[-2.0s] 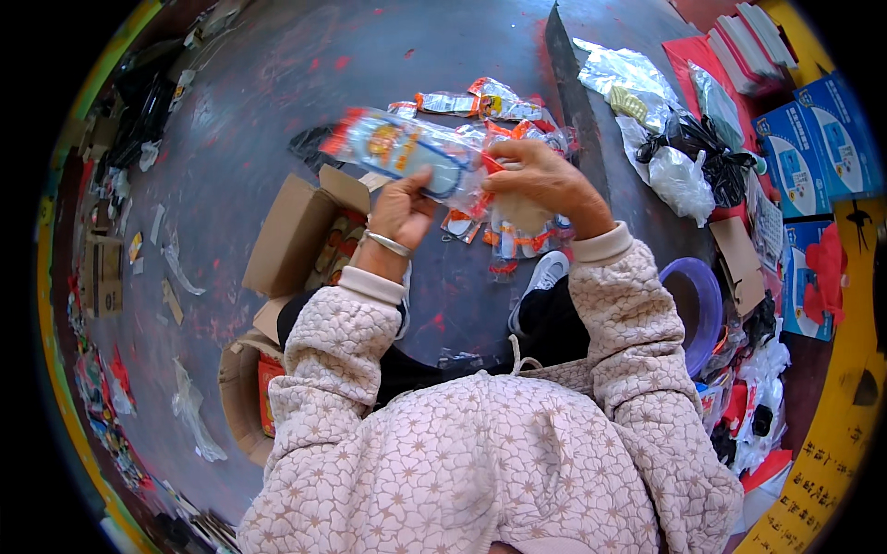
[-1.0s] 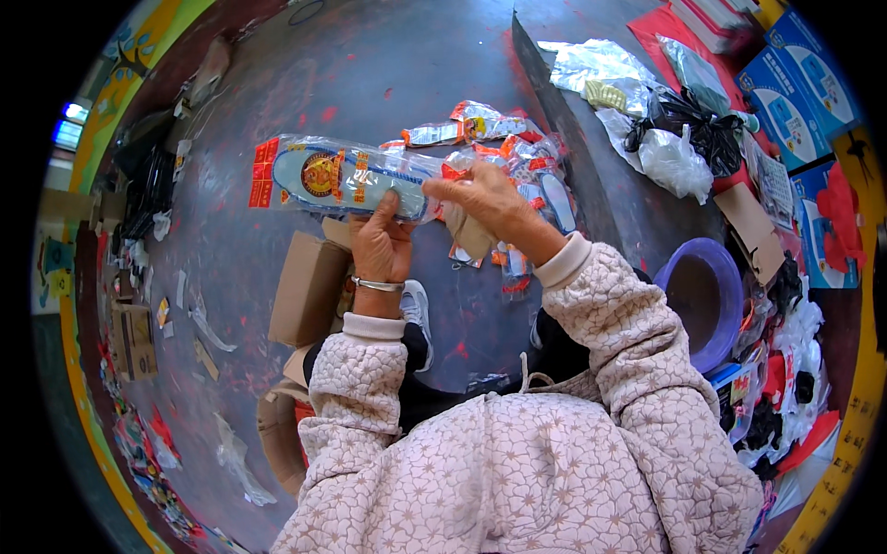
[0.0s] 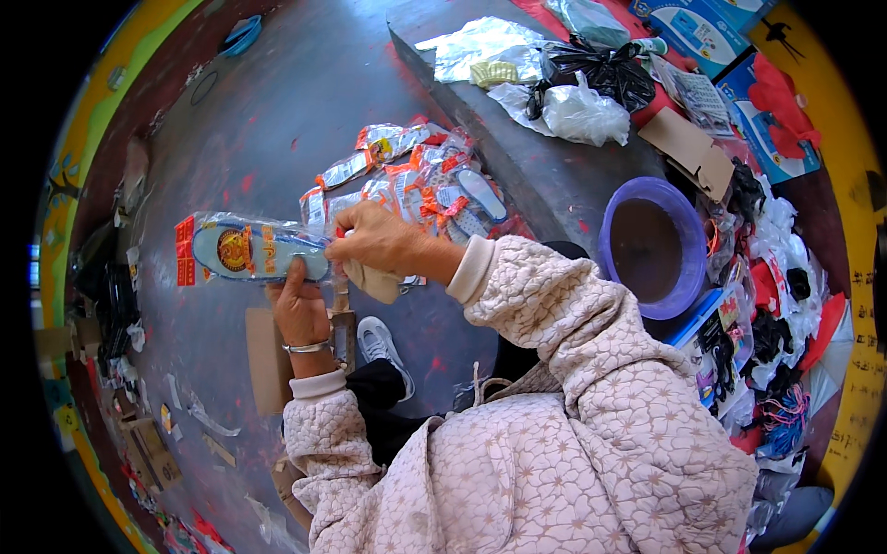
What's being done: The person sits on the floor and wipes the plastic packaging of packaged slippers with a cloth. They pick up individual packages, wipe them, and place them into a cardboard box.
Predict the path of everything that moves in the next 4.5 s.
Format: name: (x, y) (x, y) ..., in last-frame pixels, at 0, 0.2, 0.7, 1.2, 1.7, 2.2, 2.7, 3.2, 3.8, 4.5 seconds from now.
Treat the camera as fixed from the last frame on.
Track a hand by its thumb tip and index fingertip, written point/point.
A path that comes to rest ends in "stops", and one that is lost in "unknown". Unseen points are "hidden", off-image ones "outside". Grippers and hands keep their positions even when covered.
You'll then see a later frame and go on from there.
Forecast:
light blue insoles in clear packet with red top: (256, 251) (267, 249) (266, 240) (277, 223) (259, 240) (279, 225) (285, 200) (296, 191) (321, 211) (334, 218)
beige wiping cloth: (373, 280) (371, 279) (384, 255) (386, 263) (359, 294) (372, 289) (386, 286) (369, 283) hidden hidden
filled white plastic bag: (585, 114) (585, 114) (585, 114) (585, 114) (585, 114) (585, 114) (585, 114) (585, 114) (575, 118) (574, 140)
left hand: (296, 263)/(283, 246) (300, 262)/(292, 243) (314, 252)/(309, 240) (332, 250)/(326, 228) (300, 289)/(291, 258) (309, 268)/(301, 247) (323, 262)/(316, 234) (309, 256)/(310, 233) (329, 269)/(326, 244) (339, 273)/(335, 253)
right hand: (333, 255)/(339, 251) (338, 250)/(327, 230) (350, 222)/(340, 181) (347, 241)/(353, 238) (315, 264)/(324, 248) (325, 249)/(338, 240) (332, 247)/(347, 245) (323, 242)/(338, 238) (605, 127)/(605, 114) (593, 123)/(596, 117)

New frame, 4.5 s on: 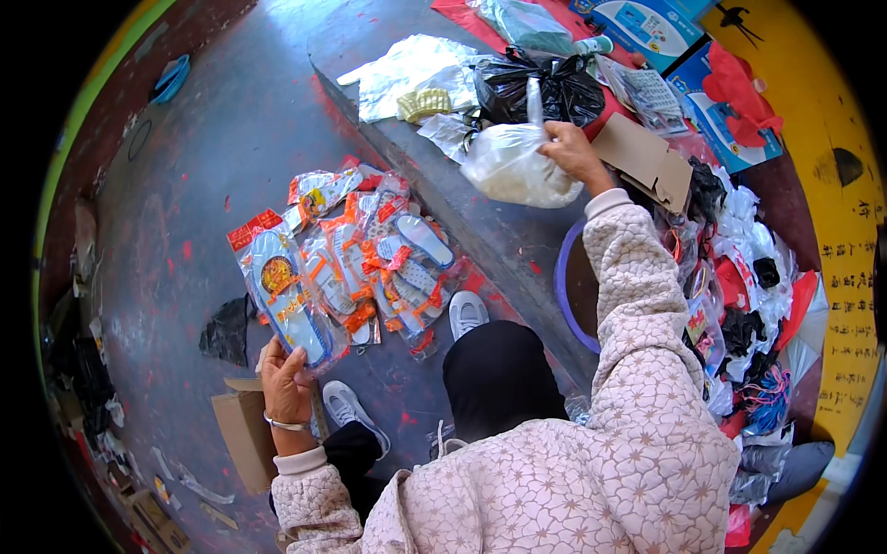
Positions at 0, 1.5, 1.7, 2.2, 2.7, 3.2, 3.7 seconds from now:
light blue insoles in clear packet with red top: (284, 292) (328, 308) (332, 305) (336, 307) (341, 306) (337, 305) (288, 291)
beige wiping cloth: hidden hidden hidden hidden hidden (461, 228) (444, 204)
filled white plastic bag: (518, 166) (469, 142) (479, 147) stops
left hand: (300, 349)/(292, 326) (332, 364)/(326, 340) (335, 365)/(329, 339) (338, 365)/(332, 339) (342, 368)/(337, 340) (337, 370)/(332, 342) (314, 360)/(306, 326)
right hand: (537, 147)/(541, 139) (464, 156)/(465, 144) (481, 154)/(480, 148) (477, 156)/(481, 141) (483, 150)/(485, 136) (458, 195)/(449, 174) (428, 172)/(428, 163)

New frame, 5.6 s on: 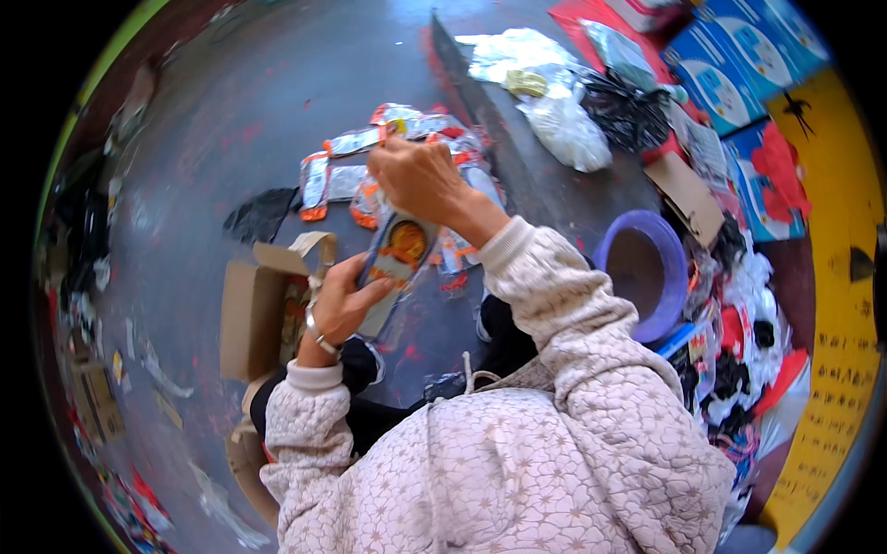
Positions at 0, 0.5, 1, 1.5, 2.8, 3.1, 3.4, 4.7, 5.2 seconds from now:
light blue insoles in clear packet with red top: (399, 256) (297, 215) (292, 199) (302, 205) (359, 192) (405, 213) (187, 281) (300, 322) (301, 315)
beige wiping cloth: hidden (408, 228) (388, 261) hidden (382, 189) (421, 171) (450, 158) (424, 201) (418, 208)
left hand: (392, 281)/(394, 264) (294, 223)/(314, 212) (311, 214)/(318, 205) (330, 221)/(343, 203) (373, 264)/(378, 213) (396, 299)/(408, 241) (230, 363)/(202, 280) (312, 359)/(301, 341) (321, 351)/(299, 337)
right hand: (383, 169)/(387, 167) (378, 175)/(385, 204) (360, 227)/(361, 218) (354, 265)/(356, 243) (377, 152)/(389, 141) (408, 134)/(417, 120) (438, 116)/(442, 116) (395, 170)/(402, 168) (390, 183)/(399, 182)

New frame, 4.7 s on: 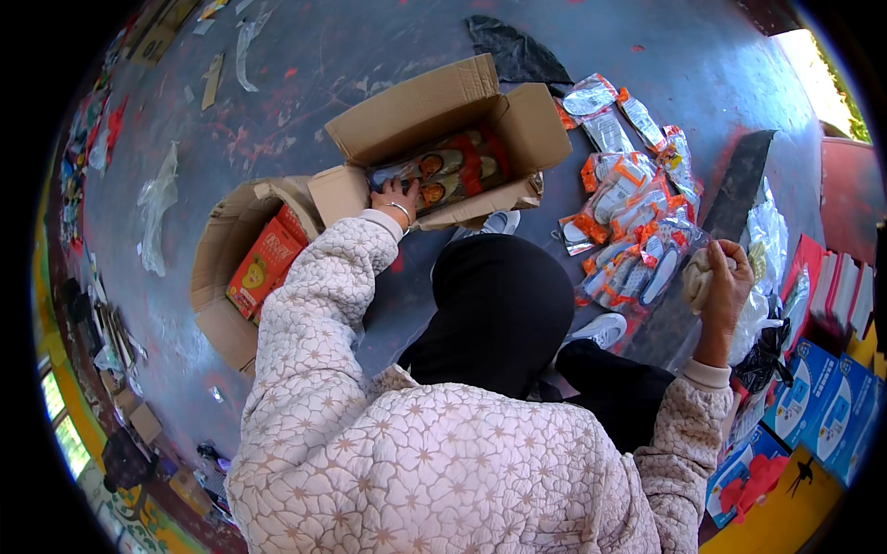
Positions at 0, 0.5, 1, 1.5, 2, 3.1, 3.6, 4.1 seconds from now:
beige wiping cloth: (697, 281) (691, 280) (733, 278) (708, 270) hidden (629, 292) (672, 289) (737, 307)
polka-dot insoles in clear packet: hidden hidden hidden (662, 261) (662, 261) (656, 270) (681, 259) (764, 279)
left hand: (408, 205)/(415, 179) (415, 204)/(409, 170) (434, 125)/(442, 110) (553, 330)/(566, 318) (565, 339)/(572, 328) (576, 342)/(591, 329) (601, 363)/(601, 344) (656, 281)/(655, 256)
right hand: (715, 242)/(714, 243) (704, 243)/(703, 247) (764, 252)/(759, 250) (729, 249)/(724, 250) (635, 284)/(639, 286) (640, 270)/(637, 265) (678, 253)/(671, 252) (762, 265)/(758, 257)

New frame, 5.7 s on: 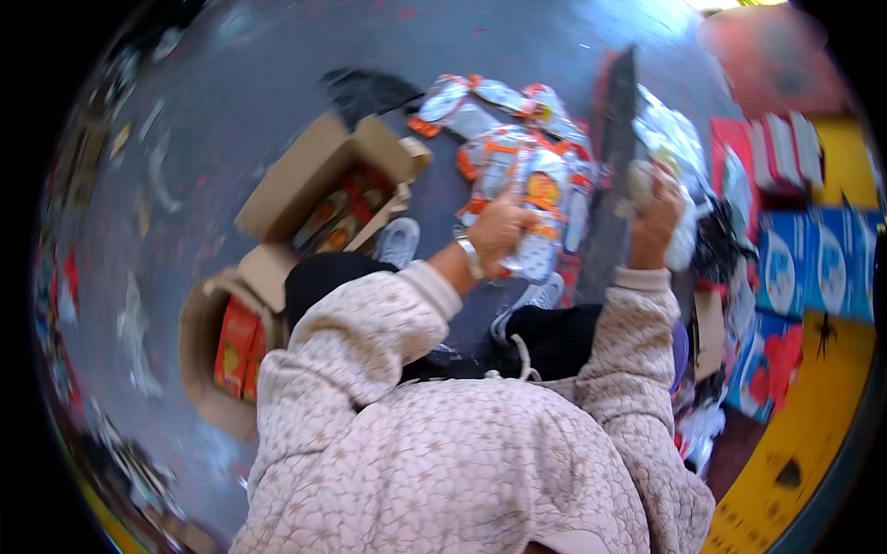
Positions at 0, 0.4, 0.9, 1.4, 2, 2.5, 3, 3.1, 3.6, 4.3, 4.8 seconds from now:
beige wiping cloth: (640, 184) (518, 227) (626, 194) (604, 226) (628, 224) (605, 216) (544, 235) (562, 229) (590, 196) (623, 179) (623, 196)
polka-dot insoles in clear packet: (541, 208) (506, 178) (539, 209) (554, 229) (570, 180) (558, 164) (466, 151) (469, 153) (495, 159) (540, 232) (545, 238)
left hand: (551, 220)/(559, 196) (483, 159)/(523, 169) (545, 202)/(552, 191) (563, 237)/(568, 198) (498, 151)/(530, 162) (487, 164)/(513, 146) (484, 152)/(489, 139) (492, 154)/(496, 141) (506, 167)/(519, 157) (540, 260)/(548, 235) (550, 261)/(557, 238)
right hand: (656, 169)/(656, 161) (500, 238)/(502, 224) (626, 179)/(628, 172) (610, 170)/(597, 178) (645, 174)/(640, 180) (633, 178)/(624, 180) (548, 187)/(532, 191) (557, 181)/(546, 188) (596, 171)/(600, 163) (637, 153)/(648, 147) (639, 159)/(633, 162)

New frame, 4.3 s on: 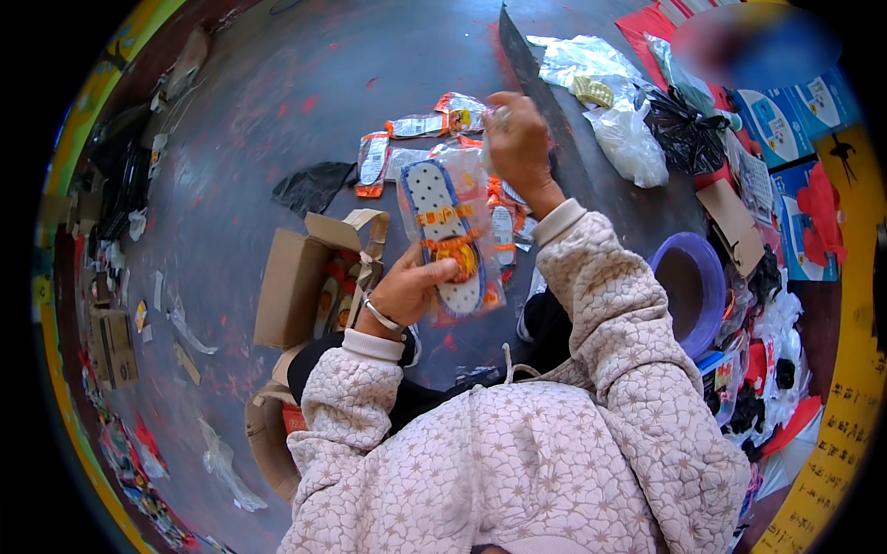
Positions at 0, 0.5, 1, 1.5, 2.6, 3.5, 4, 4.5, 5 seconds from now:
beige wiping cloth: (493, 138) (517, 151) (530, 209) (533, 190) (500, 229) (482, 246) (477, 251) (444, 235) (473, 167)
polka-dot insoles in clear packet: (443, 235) (446, 238) (468, 261) (427, 178) (390, 187) (389, 171) (385, 179) (416, 222) (456, 261)
left hand: (450, 260)/(459, 232) (451, 257)/(465, 230) (465, 293)/(479, 262) (316, 212)/(376, 188) (385, 216)/(392, 190) (411, 223)/(400, 181) (347, 209)/(369, 179) (420, 243)/(435, 209) (458, 272)/(470, 235)
right hand: (488, 107)/(493, 95) (503, 109)/(507, 115) (471, 165)/(475, 178) (504, 136)/(490, 143) (456, 186)/(446, 196) (448, 193)/(435, 201) (441, 201)/(429, 212) (425, 216)/(424, 200) (459, 127)/(464, 119)

